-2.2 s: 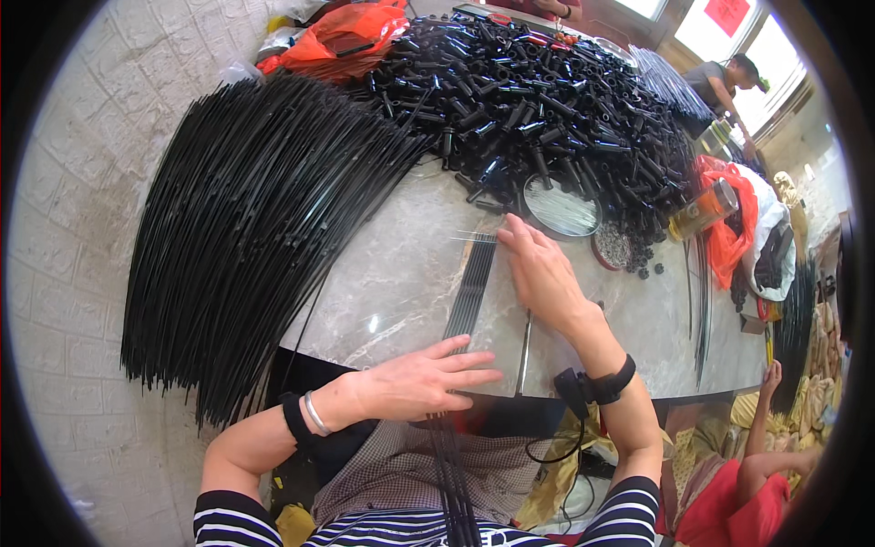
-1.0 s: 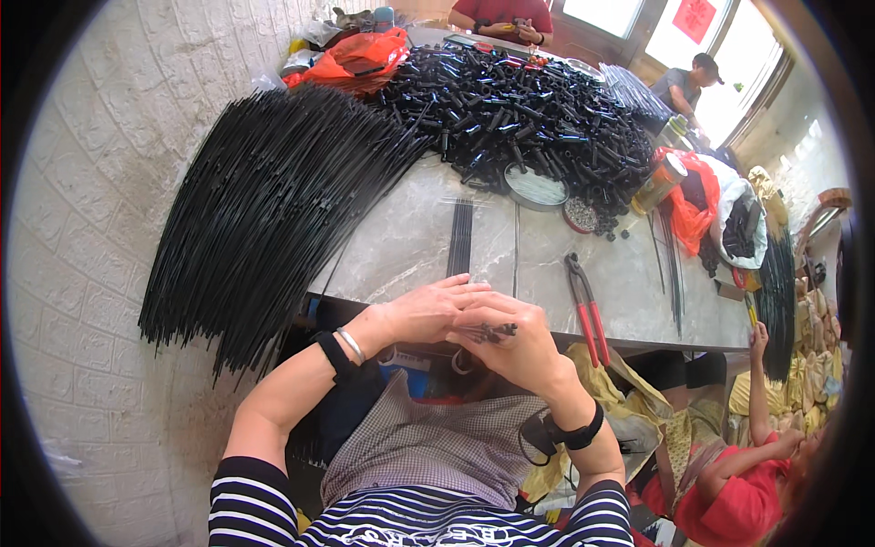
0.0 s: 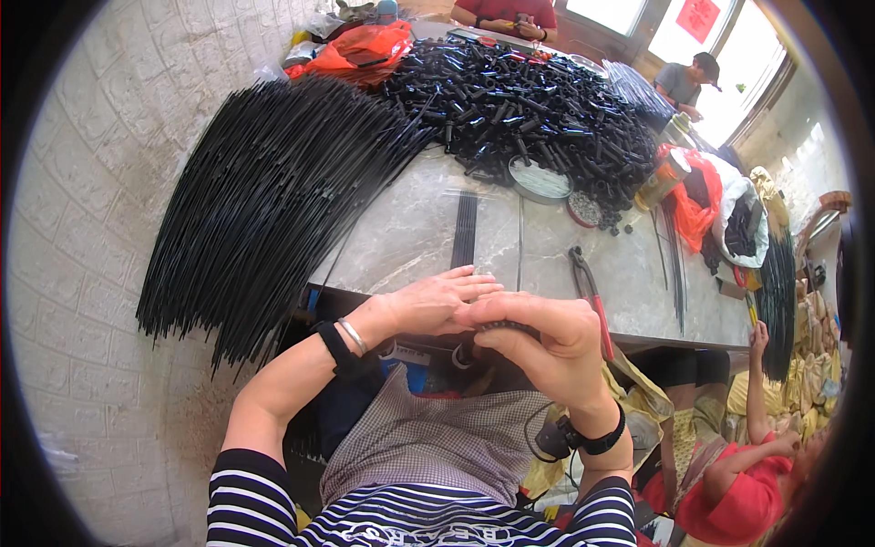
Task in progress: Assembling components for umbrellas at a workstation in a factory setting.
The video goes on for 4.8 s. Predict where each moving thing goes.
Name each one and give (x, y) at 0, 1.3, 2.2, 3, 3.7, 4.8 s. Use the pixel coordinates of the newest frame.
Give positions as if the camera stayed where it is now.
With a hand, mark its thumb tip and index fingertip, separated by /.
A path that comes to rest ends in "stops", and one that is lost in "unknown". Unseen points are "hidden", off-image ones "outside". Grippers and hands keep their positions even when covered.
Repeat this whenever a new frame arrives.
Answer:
thin silver wire: hidden hidden (551, 183) (536, 314) (531, 322) (519, 320)
left hand: (470, 333)/(505, 302) (479, 354)/(516, 336) (492, 341)/(511, 328) (500, 323)/(518, 304) (505, 331)/(525, 306) (499, 338)/(524, 302)
right hand: (487, 333)/(477, 313) (536, 190)/(536, 185) (557, 177)/(555, 178) (565, 338)/(557, 315) (554, 331)/(549, 318) (552, 332)/(534, 309)

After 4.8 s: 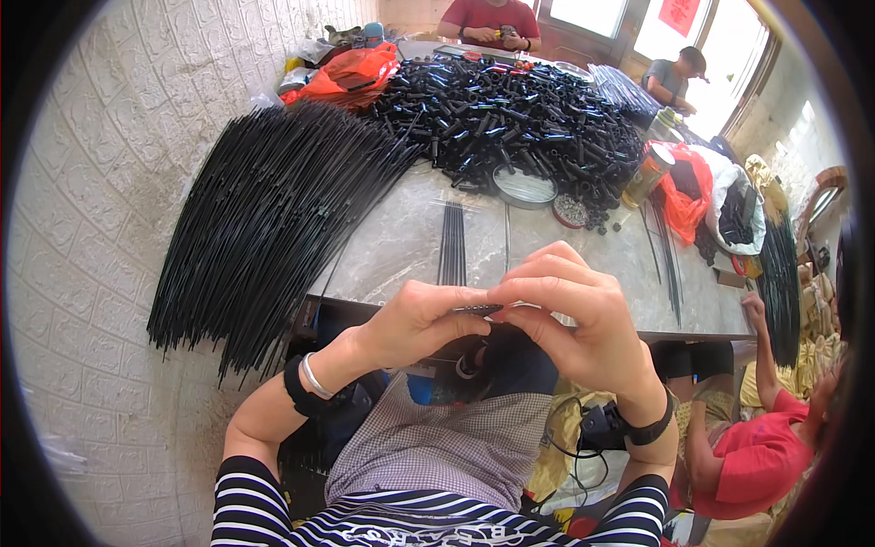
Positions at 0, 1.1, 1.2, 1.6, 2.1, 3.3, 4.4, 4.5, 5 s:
bundle of black umbrella ribs: (458, 301) (457, 293) (459, 290) (464, 303) (457, 298) (557, 396) (322, 367) (298, 363) (297, 342)
thin silver wire: (453, 205) (453, 205) (453, 205) (453, 205) hidden (478, 298) hidden hidden hidden
thin silver wire: (489, 308) hidden hidden (507, 330) (505, 335) hidden hidden hidden hidden
left hand: (481, 331)/(502, 295) (470, 337)/(493, 308) (467, 333)/(490, 310) (470, 333)/(498, 324) (463, 335)/(462, 321) (453, 321)/(510, 323) (236, 296)/(258, 233) (184, 291)/(208, 231) (172, 262)/(190, 218)
right hand: (525, 319)/(501, 296) (481, 339)/(458, 316) (479, 339)/(459, 313) (556, 286)/(556, 262) (510, 300)/(511, 271) (515, 411)/(520, 378) (412, 403)/(416, 331) (453, 408)/(452, 322) (450, 428)/(442, 360)

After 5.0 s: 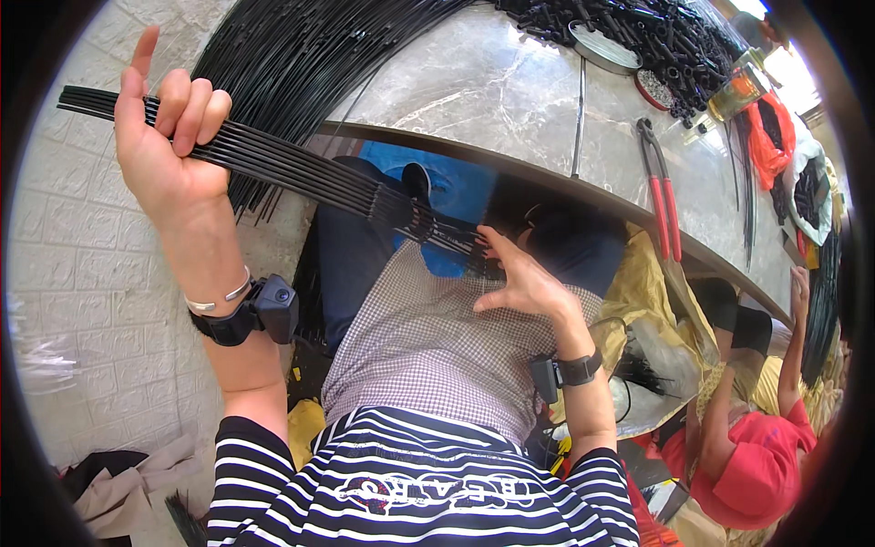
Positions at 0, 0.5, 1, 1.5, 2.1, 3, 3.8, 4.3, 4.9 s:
bundle of black umbrella ribs: (294, 167) (310, 165) (457, 217) (529, 172) (517, 178) (492, 262) (478, 264) (477, 268) (485, 267)
thin silver wire: hidden hidden hidden hidden (492, 142) (503, 140) (486, 125) hidden hidden
left hand: (140, 73)/(172, 27) (169, 48)/(203, 11) (493, 3)/outside (543, 167)/(537, 118) (539, 170)/(547, 197) (526, 173)/(534, 213) (516, 170)/(524, 211) (521, 173)/(531, 196) (484, 151)/(487, 149)
right hand: (478, 312)/(483, 227) (479, 312)/(485, 234) (444, 215)/(458, 187) (475, 254)/(468, 249) (483, 272)/(478, 258) (582, 178)/(589, 144) (551, 169)/(547, 161) (479, 243)/(474, 227) (486, 232)/(475, 225)

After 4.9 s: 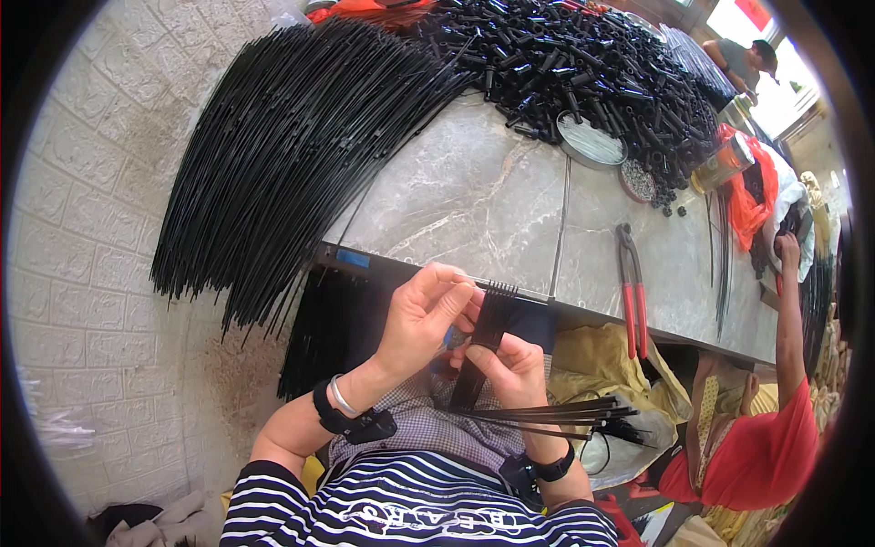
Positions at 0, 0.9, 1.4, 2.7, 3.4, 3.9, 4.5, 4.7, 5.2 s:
bundle of black umbrella ribs: (469, 386) (468, 388) (472, 381) (487, 381) (472, 388) stops
thin silver wire: (498, 290) (494, 291) (494, 287) (521, 297) (504, 286) (501, 284) (494, 282) stops
black plastic umbrella runner: hidden hidden hidden (486, 218) (461, 264) (464, 267) stops
left hand: (469, 289)/(472, 282) (481, 318)/(482, 314) (480, 316)/(479, 314) (480, 207)/(489, 194) (458, 268)/(473, 259) (458, 270)/(476, 267) (458, 273)/(475, 275) stops
right hand: (471, 350)/(461, 342) (470, 352)/(459, 341) (473, 347)/(462, 338) (493, 347)/(484, 342) (479, 351)/(467, 348) (476, 349)/(465, 346) (470, 352)/(460, 346) stops

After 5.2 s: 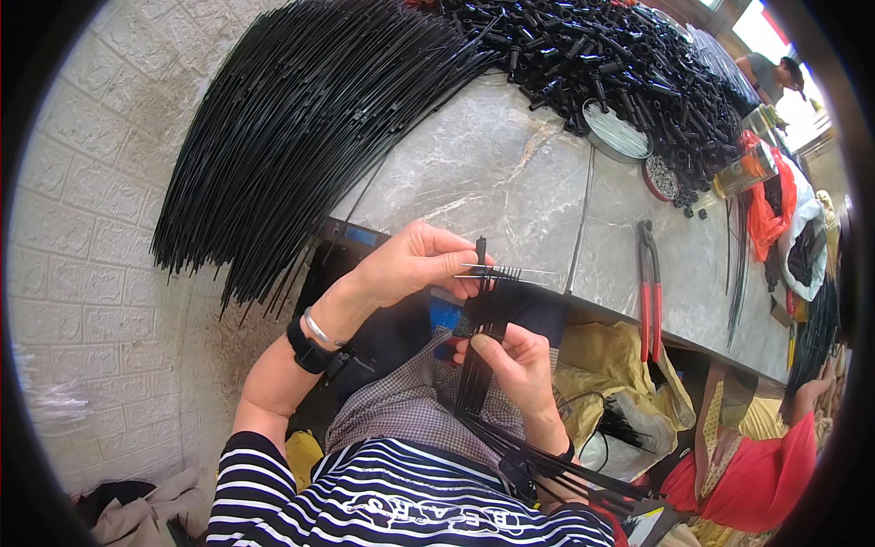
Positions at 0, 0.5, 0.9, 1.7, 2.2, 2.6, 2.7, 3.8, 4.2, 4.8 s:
bundle of black umbrella ribs: (473, 383) (470, 385) (468, 386) (460, 391) (463, 395) (462, 398) (463, 398) (502, 330) (506, 299) (477, 302)
thin silver wire: (506, 269) (501, 284) (495, 287) (480, 292) (493, 295) (490, 294) (492, 293) (557, 307) (560, 269) (534, 281)
black plastic umbrella runner: (481, 258) (479, 267) (472, 271) (463, 276) (466, 284) (464, 285) (465, 284) (535, 292) (549, 255) (520, 262)
left hand: (473, 261)/(488, 262) (477, 290)/(492, 275) (468, 294)/(481, 278) (455, 294)/(470, 271) (456, 299)/(472, 280) (455, 299)/(476, 283) (455, 301)/(475, 286) (523, 308)/(539, 282) (510, 241)/(536, 221) (504, 255)/(513, 238)
right hand: (478, 339)/(467, 335) (471, 349)/(461, 348) (466, 352)/(456, 353) (456, 356)/(448, 351) (468, 342)/(462, 337) (467, 342)/(459, 342) (469, 342)/(460, 341) (508, 350)/(498, 323) (522, 307)/(516, 283) (489, 320)/(489, 296)

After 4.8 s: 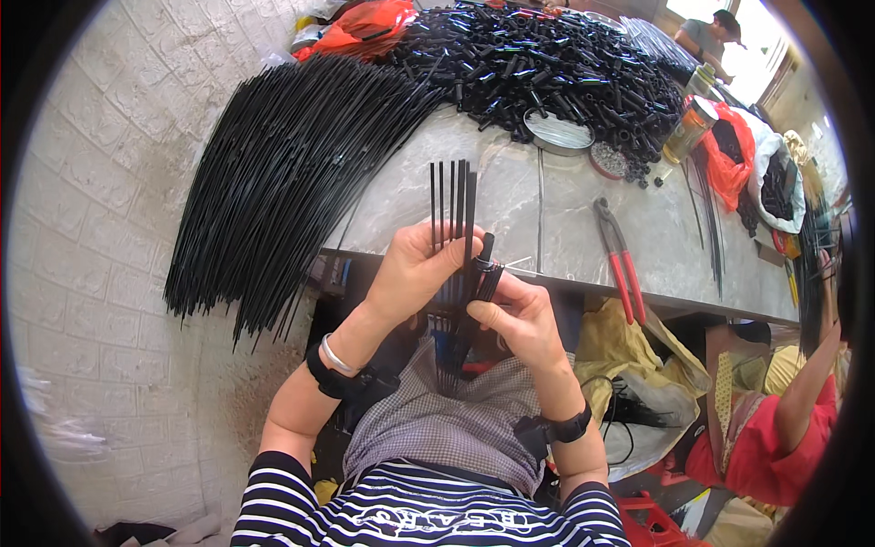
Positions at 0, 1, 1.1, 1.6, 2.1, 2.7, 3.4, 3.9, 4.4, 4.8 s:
bundle of black umbrella ribs: (455, 294) (453, 317) (456, 318) (442, 314) (442, 309) (448, 311) (446, 307) (452, 289) (458, 284) (448, 290)
thin silver wire: (500, 267) (502, 304) (504, 303) (486, 299) (473, 290) (482, 287) (479, 286) (478, 258) (480, 271) (485, 295)
black plastic umbrella runner: (485, 253) (486, 293) (490, 290) (463, 282) (458, 276) (471, 272) (466, 272) (468, 246) (470, 256) (464, 270)
left hand: (468, 248)/(475, 234) (482, 326)/(493, 298) (484, 326)/(496, 298) (464, 317)/(475, 289) (463, 312)/(474, 269) (464, 298)/(483, 259) (458, 297)/(484, 266) (456, 264)/(480, 234) (477, 311)/(508, 251) (432, 308)/(497, 221)
right hand: (469, 309)/(466, 290) (470, 340)/(470, 327) (472, 338)/(473, 327) (463, 327)/(467, 310) (457, 320)/(461, 308) (470, 312)/(474, 298) (470, 305)/(485, 296) (469, 303)/(433, 331) (479, 318)/(436, 316) (489, 352)/(512, 269)

